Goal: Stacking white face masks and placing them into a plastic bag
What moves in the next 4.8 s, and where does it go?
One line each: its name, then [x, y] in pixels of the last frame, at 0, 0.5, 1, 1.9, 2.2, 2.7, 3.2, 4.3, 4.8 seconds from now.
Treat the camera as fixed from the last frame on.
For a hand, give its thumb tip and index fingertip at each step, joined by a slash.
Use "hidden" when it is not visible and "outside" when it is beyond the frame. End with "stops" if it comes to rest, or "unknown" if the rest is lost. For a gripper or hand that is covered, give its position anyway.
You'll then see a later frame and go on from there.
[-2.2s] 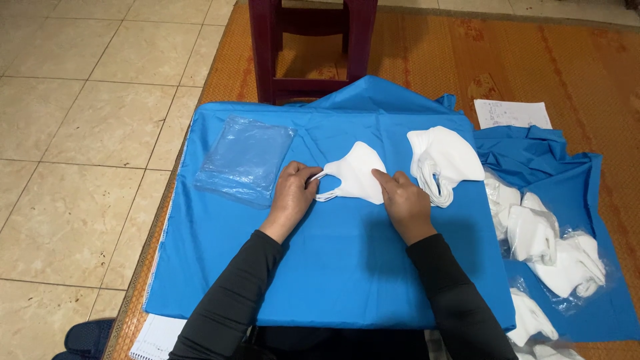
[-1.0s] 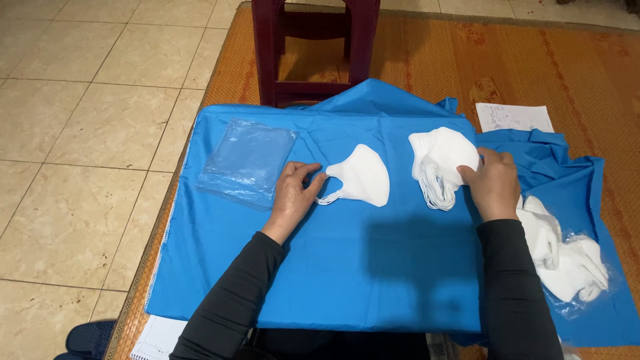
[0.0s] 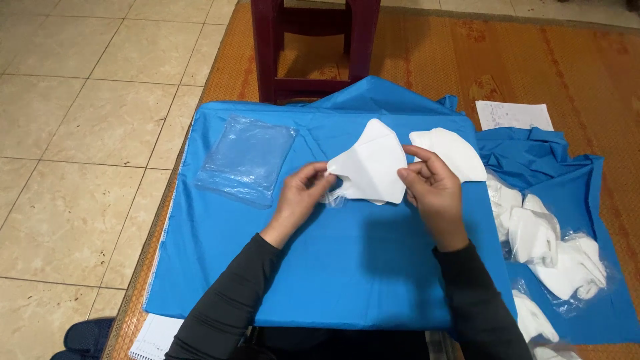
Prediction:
white face mask: [372, 166] [364, 169] [360, 174] [362, 174] [362, 174] [362, 174] [362, 174] hidden hidden
white face mask: [454, 153] [454, 153] [454, 153] [454, 153] [450, 157] [450, 155] [451, 154] [368, 166] [361, 172]
left hand: [337, 178]/[335, 165] [320, 178]/[321, 163] [320, 183]/[321, 172] [326, 179]/[321, 166] [324, 174]/[319, 165] [324, 174]/[319, 165] [323, 175]/[319, 165] [322, 173]/[320, 155] [316, 181]/[320, 170]
right hand: [403, 172]/[405, 150] [395, 174]/[395, 157] [383, 177]/[380, 162] [429, 160]/[427, 147] [464, 163]/[488, 143] [472, 159]/[481, 152] [479, 160]/[484, 151] [399, 173]/[403, 152] [384, 177]/[381, 163]

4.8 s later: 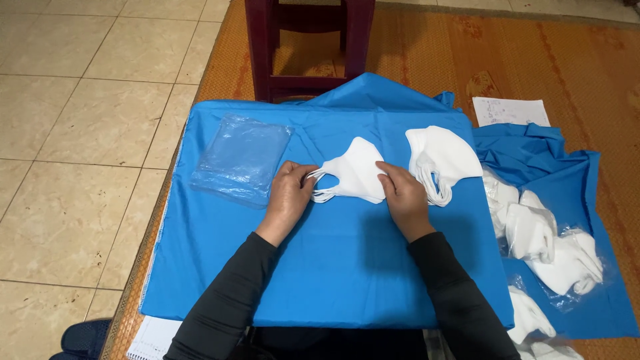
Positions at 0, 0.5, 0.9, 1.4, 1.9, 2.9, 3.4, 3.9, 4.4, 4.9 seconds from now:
white face mask: [449, 155] [449, 155] [449, 155] [444, 155] [445, 152] [367, 162] [359, 164] [357, 167] stops
left hand: [312, 180]/[316, 169] [315, 183]/[317, 171] [315, 182]/[316, 169] [320, 175]/[314, 162] [319, 175]/[314, 163] [325, 172]/[323, 166] [309, 161]/[310, 157] [310, 179]/[310, 165] [317, 183]/[317, 168] [322, 183]/[316, 165]
right hand: [380, 174]/[377, 161] [379, 179]/[375, 169] [382, 180]/[375, 171] [455, 160]/[474, 137] [453, 162]/[473, 142] [396, 168]/[397, 149] [387, 170]/[391, 149] [383, 171]/[383, 155] [377, 176]/[373, 165] [385, 172]/[383, 160]

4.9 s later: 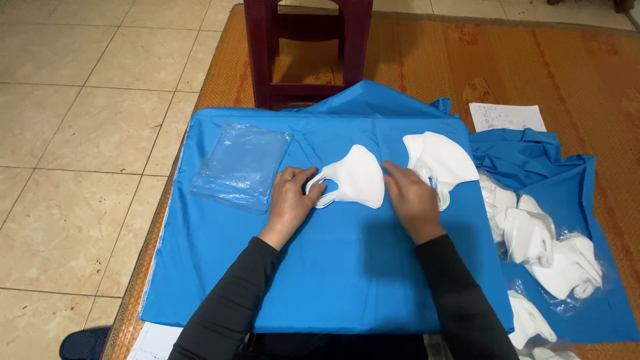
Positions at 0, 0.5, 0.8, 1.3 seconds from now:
right hand: [384, 177]/[381, 165] [448, 164]/[467, 143] [447, 165]/[469, 145] [463, 157]/[469, 151]

